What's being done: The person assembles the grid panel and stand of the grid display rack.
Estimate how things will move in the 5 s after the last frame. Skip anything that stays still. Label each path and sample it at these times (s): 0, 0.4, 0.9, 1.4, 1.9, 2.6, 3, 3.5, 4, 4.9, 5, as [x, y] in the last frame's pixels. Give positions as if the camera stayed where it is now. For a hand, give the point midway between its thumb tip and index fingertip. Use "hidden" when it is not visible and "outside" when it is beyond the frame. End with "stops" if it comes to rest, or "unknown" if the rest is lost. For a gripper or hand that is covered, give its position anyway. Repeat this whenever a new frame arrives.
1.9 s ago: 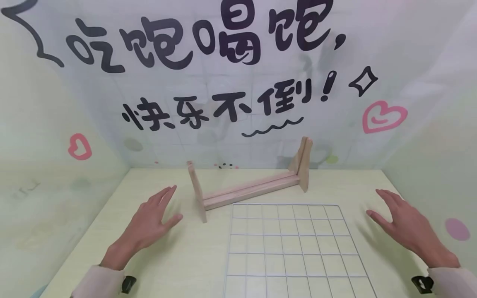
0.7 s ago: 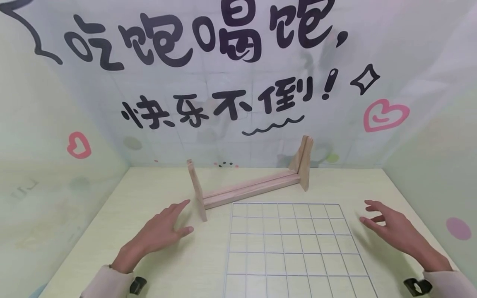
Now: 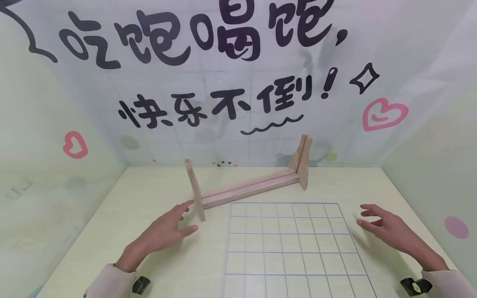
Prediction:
left hand: [189, 212] [191, 211] [195, 219] [200, 223] [202, 220] [212, 221] [215, 225] [220, 232] [225, 230] [225, 233] [225, 233]
right hand: [351, 213] [351, 214] [349, 218] [347, 223] [344, 225] stops

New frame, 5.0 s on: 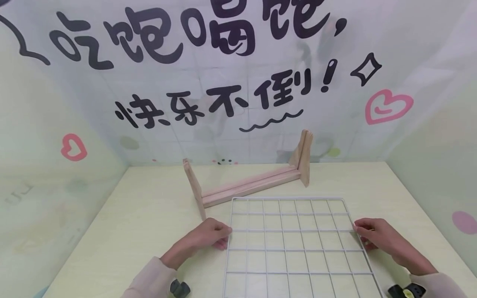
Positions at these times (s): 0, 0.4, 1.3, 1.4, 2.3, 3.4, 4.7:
white wire grid panel: [296, 261] [297, 261] [299, 259] [300, 257] [298, 244] [298, 231] [299, 223]
left hand: [225, 233] [225, 236] [225, 234] [225, 233] [224, 217] [222, 204] [221, 190]
right hand: [347, 226] [351, 226] [354, 224] [354, 223] [357, 210] [359, 197] [364, 189]

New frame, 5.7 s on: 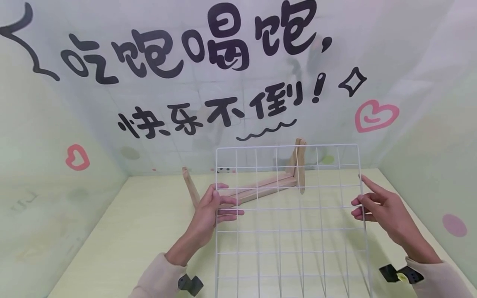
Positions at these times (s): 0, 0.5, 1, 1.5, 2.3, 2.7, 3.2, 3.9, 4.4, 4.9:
white wire grid panel: [290, 219] [289, 215] [287, 213] [287, 212] [285, 206] [286, 203] [287, 203] [288, 202] [290, 202] [292, 202]
left hand: [219, 188] [219, 185] [216, 184] [216, 183] [212, 177] stops
right hand: [352, 184] [353, 181] [352, 179] [351, 178] [313, 186] [276, 197] stops

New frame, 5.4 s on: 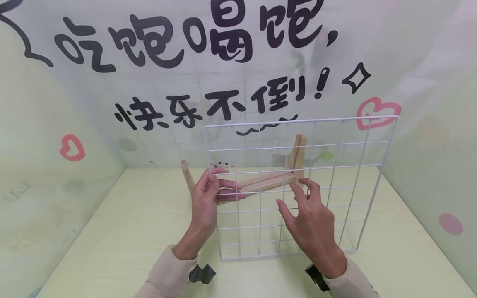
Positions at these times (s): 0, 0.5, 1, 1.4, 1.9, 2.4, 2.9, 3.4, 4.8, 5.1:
white wire grid panel: [295, 198] [301, 196] [305, 194] [308, 193] [309, 192] [310, 192] [307, 192] [309, 191] [301, 195] [303, 194]
left hand: [216, 171] [222, 171] [229, 173] [231, 174] [202, 165] [179, 164] [172, 164] [183, 169] [184, 171] [186, 173]
right hand: [278, 194] [283, 189] [288, 187] [292, 187] [295, 186] [296, 185] [295, 186] [298, 184] [289, 188] [291, 187]

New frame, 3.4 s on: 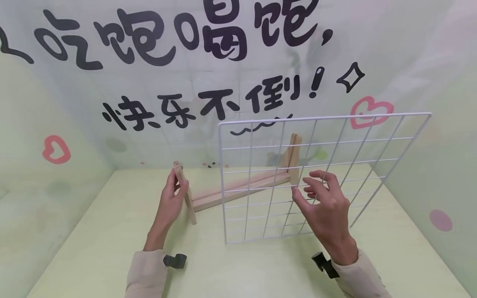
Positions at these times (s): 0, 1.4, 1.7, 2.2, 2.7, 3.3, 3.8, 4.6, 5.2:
white wire grid panel: [305, 192] [298, 196] [299, 196] [300, 195] [301, 194] [302, 194] [303, 194] [301, 195] [294, 194]
wooden rack stand: [242, 188] [242, 188] [243, 189] [246, 191] [249, 191] [254, 195] [257, 198] [260, 201] [260, 205]
left hand: [176, 171] [177, 173] [179, 174] [183, 174] [185, 174] [189, 175] [191, 176] stops
right hand: [294, 185] [286, 189] [287, 188] [288, 188] [289, 187] [291, 187] [291, 188] [289, 189] [283, 189]

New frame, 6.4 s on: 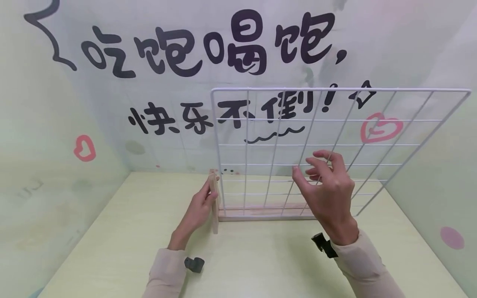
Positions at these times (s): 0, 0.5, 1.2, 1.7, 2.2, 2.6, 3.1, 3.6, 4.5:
white wire grid panel: [306, 171] [304, 164] [306, 152] [305, 142] [304, 137] [302, 134] [304, 125] [300, 120] [295, 118]
right hand: [295, 164] [296, 156] [295, 145] [293, 136] [293, 129] [293, 126] [294, 116] [290, 111] [284, 111]

